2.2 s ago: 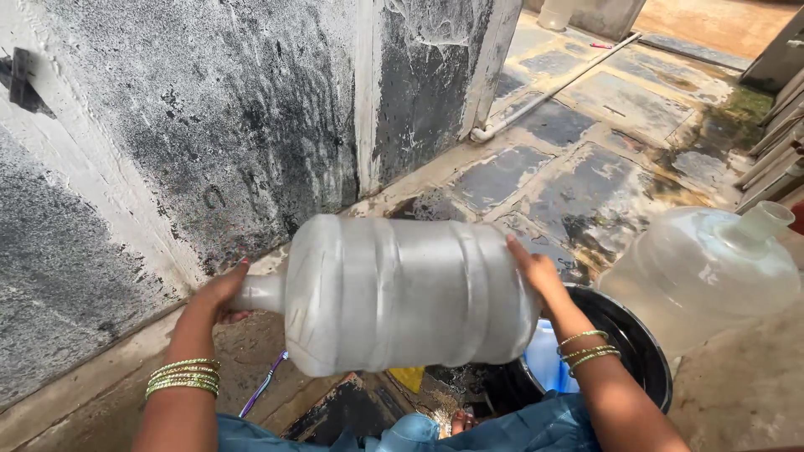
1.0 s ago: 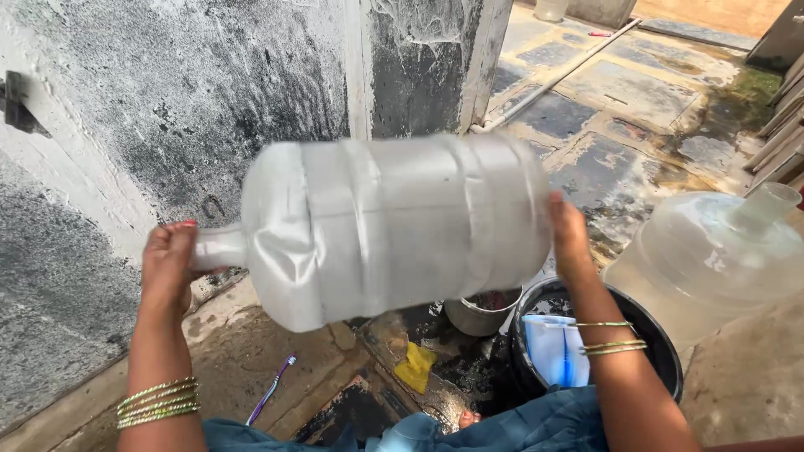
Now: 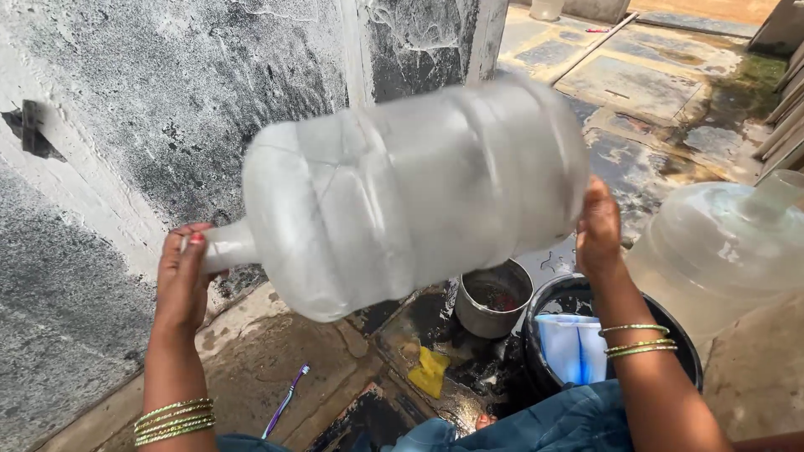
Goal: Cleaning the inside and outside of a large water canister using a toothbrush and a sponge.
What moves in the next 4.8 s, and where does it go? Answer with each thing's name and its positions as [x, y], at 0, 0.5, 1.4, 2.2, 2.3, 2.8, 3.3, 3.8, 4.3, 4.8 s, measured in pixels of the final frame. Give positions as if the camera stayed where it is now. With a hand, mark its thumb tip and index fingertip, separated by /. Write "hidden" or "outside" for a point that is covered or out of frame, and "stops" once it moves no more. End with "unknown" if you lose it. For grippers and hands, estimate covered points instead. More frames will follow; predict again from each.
large translucent water canister: [410, 198] [411, 213] [376, 197] [338, 296] [346, 291] [350, 278] [341, 282] [358, 314] [379, 324] [377, 288]
purple and teal toothbrush: [285, 402] [285, 402] [285, 402] [293, 401] [293, 401] [296, 401] [321, 354] [397, 216] [362, 251] [371, 235]
left hand: [214, 242]/[225, 243] [191, 242]/[222, 241] [107, 250]/[132, 229] [346, 234]/[326, 224] [362, 232]/[343, 218] [391, 246]/[377, 225] [374, 247]/[359, 220] [381, 255]/[362, 232] [404, 276]/[379, 239] [406, 253]/[399, 213]
right hand: [582, 191]/[561, 193] [619, 204]/[572, 185] [618, 218]/[592, 181] [384, 355]/[397, 350] [377, 394]/[391, 387] [302, 414]/[292, 410] [293, 439]/[270, 424] [416, 229]/[417, 211] [360, 242]/[371, 234] [375, 215]/[382, 215]

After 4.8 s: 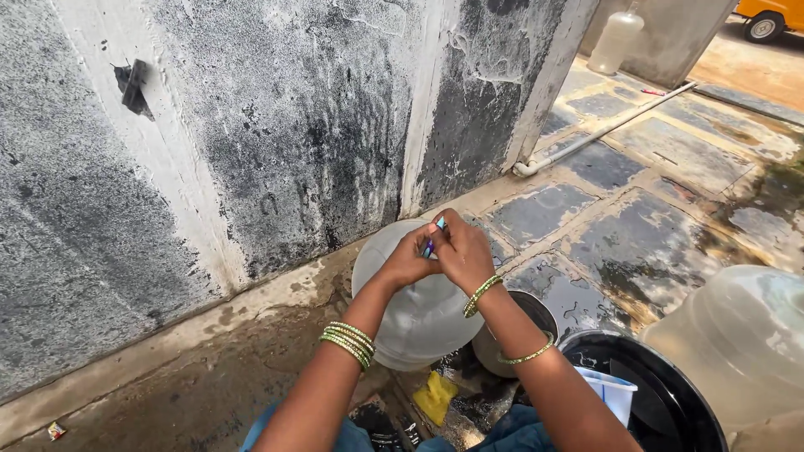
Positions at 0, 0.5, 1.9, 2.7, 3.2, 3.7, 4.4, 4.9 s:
large translucent water canister: [416, 296] [411, 294] [415, 289] [417, 291] [411, 285] stops
purple and teal toothbrush: [431, 244] [418, 227] [442, 218] [428, 244] [434, 247] [434, 234] [440, 227] [440, 230]
left hand: [451, 268]/[451, 228] [447, 254]/[448, 237] [451, 264]/[447, 244] [447, 277]/[437, 241] [451, 278]/[449, 223] [448, 266]/[443, 247] [446, 270]/[444, 249] [444, 275]/[442, 255]
right hand: [434, 226]/[439, 227] [424, 203]/[433, 207] [443, 197]/[447, 199] [426, 232]/[429, 229] [433, 230]/[440, 232] [442, 209]/[439, 218] stops

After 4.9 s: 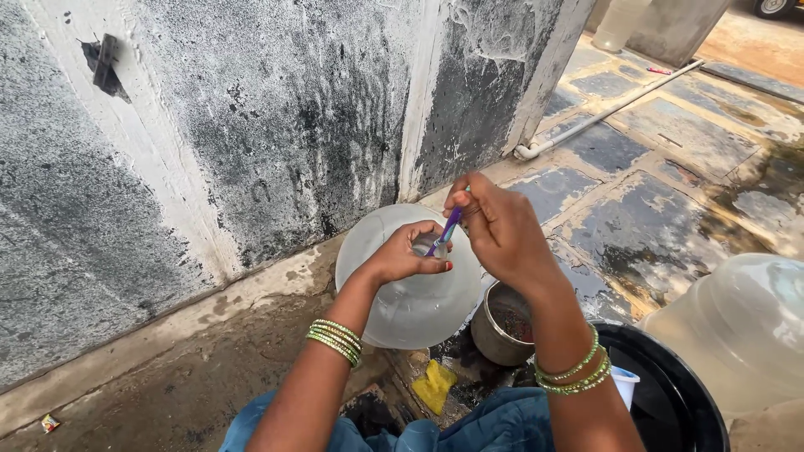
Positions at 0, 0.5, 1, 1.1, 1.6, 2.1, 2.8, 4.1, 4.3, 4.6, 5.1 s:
large translucent water canister: [408, 276] [418, 273] [421, 274] [420, 276] [420, 275] [420, 274] [423, 277] [425, 278] [425, 282] [425, 279] [434, 283]
purple and teal toothbrush: [448, 227] [443, 233] [443, 226] [461, 213] [450, 226] [448, 228] [435, 244] [446, 241] [430, 254] [451, 236] [459, 228]
left hand: [449, 268]/[447, 246] [449, 254]/[433, 211] [455, 260]/[451, 229] [458, 264]/[453, 239] [457, 265]/[452, 239] [456, 266]/[452, 241] [453, 268]/[454, 241] [452, 275]/[455, 250] [444, 274]/[447, 247] [448, 276]/[453, 245] [450, 264]/[440, 215]
right hand: [451, 201]/[448, 205] [441, 212]/[445, 218] [450, 196]/[454, 206] [464, 180]/[463, 193] [456, 190]/[454, 204] [454, 201]/[452, 206] [438, 218]/[441, 223] [448, 219]/[448, 223] [434, 243]/[435, 237] [449, 212]/[452, 219] [441, 223]/[448, 220]

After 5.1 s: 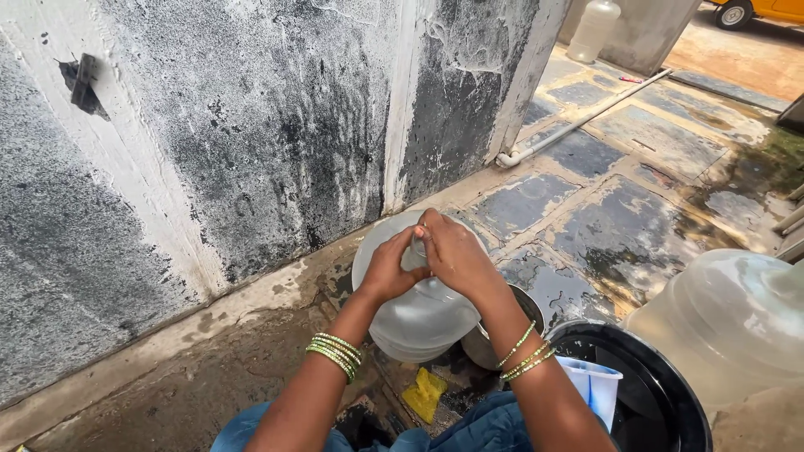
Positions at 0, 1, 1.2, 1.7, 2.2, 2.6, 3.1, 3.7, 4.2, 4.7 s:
large translucent water canister: [418, 289] [405, 278] [405, 278] [405, 279] [402, 275] [405, 277] [406, 280] [419, 282] stops
purple and teal toothbrush: [438, 233] [452, 217] [453, 215] [435, 234] [420, 241] [428, 241] hidden hidden hidden hidden
left hand: [433, 271]/[422, 223] [438, 274]/[432, 236] [436, 273]/[431, 236] [436, 276]/[431, 237] [429, 272]/[426, 235] [433, 275]/[431, 237] [428, 276]/[422, 231] [317, 364]/[310, 371] [340, 396]/[334, 392] [253, 387]/[242, 348]
right hand: [422, 230]/[429, 227] [468, 174]/[466, 187] [468, 172]/[463, 185] [437, 197]/[440, 200] [423, 217]/[422, 216] [432, 218]/[431, 216] [418, 232]/[423, 229] [417, 244]/[427, 242] [419, 237]/[430, 236] [421, 251]/[430, 250]

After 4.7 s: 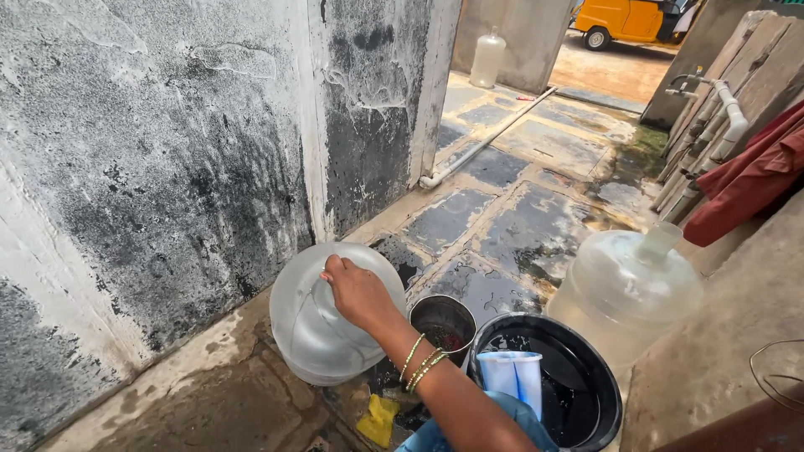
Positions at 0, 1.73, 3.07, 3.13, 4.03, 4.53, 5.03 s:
right hand: [327, 281]/[336, 278] [350, 268]/[352, 269] [344, 270]/[341, 268] [343, 272]/[340, 269] [345, 261]/[345, 263] [347, 273]/[348, 271] [343, 272]/[345, 274]

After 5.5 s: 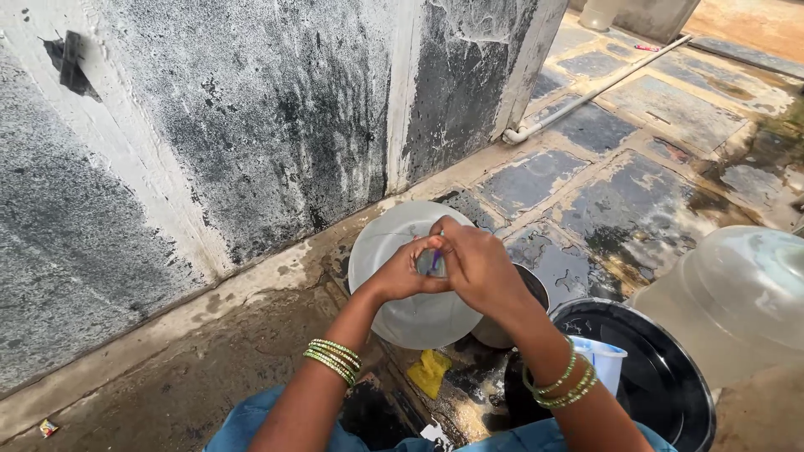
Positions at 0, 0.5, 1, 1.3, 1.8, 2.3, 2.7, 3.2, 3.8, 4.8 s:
purple and teal toothbrush: [436, 259] [451, 264] [456, 262] [449, 255] [443, 251] [441, 258] [439, 257] [446, 260] [457, 260] [461, 262]
left hand: [449, 286]/[451, 254] [449, 287]/[447, 257] [458, 280]/[449, 235] [464, 284]/[463, 226] [459, 281]/[457, 241] [455, 281]/[455, 251] [450, 281]/[454, 249] [452, 286]/[453, 251] [450, 291]/[453, 258] [451, 291]/[450, 248]
right hand: [441, 242]/[438, 237] [462, 255]/[456, 248] [455, 249]/[459, 248] [452, 247]/[453, 240] [460, 228]/[459, 234] [450, 241]/[450, 241] [451, 243]/[449, 242] [458, 240]/[457, 242] [459, 246]/[459, 247] [459, 251]/[457, 248]

